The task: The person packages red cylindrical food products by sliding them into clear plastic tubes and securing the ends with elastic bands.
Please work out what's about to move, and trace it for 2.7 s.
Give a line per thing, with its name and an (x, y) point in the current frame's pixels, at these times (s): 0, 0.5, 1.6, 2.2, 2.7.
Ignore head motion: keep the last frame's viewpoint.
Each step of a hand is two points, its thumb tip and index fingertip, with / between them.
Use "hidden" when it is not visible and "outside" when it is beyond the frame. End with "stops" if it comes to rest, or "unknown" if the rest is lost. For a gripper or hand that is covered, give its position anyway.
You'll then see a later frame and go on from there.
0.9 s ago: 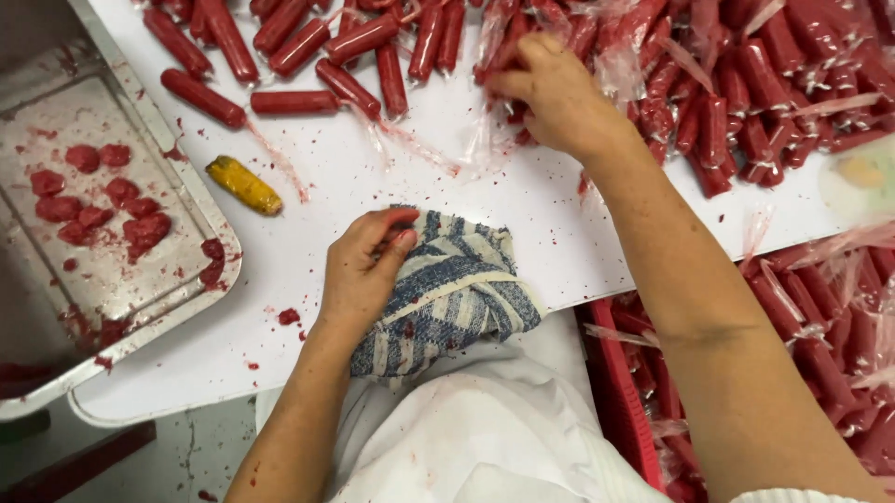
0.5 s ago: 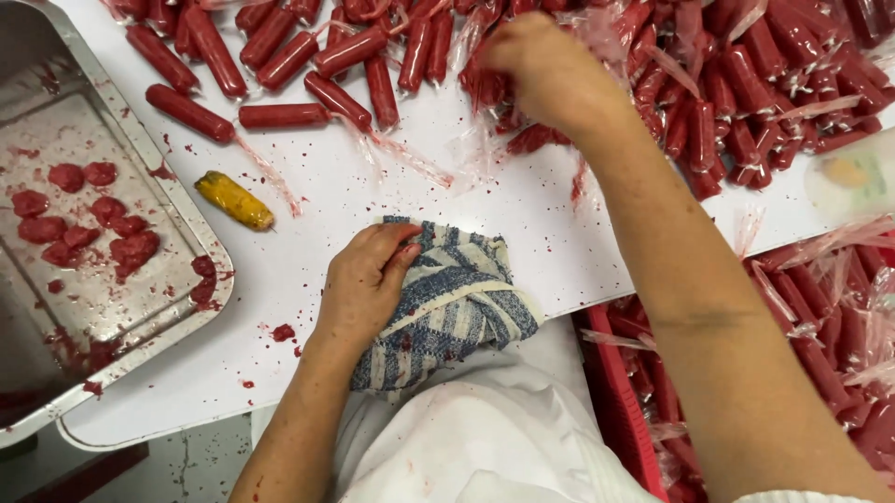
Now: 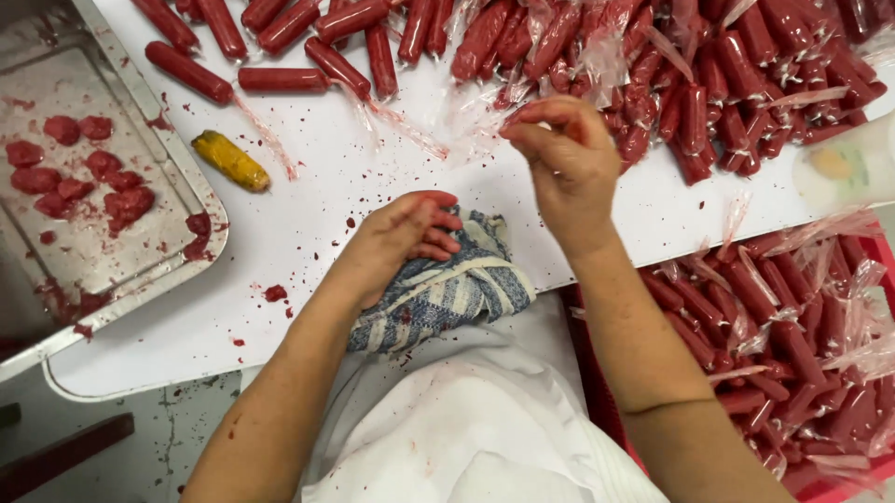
red sausage in clear plastic tube: (480, 41) (479, 64) (428, 342) (386, 309) (402, 312)
left hand: (431, 214)/(451, 206) (430, 235)/(438, 220) (443, 299)/(464, 306) (361, 232)/(390, 263) (298, 258)/(312, 204)
right hand: (515, 125)/(513, 122) (492, 55)/(471, 45) (518, 219)/(496, 266) (409, 288)/(416, 306) (445, 251)/(452, 261)

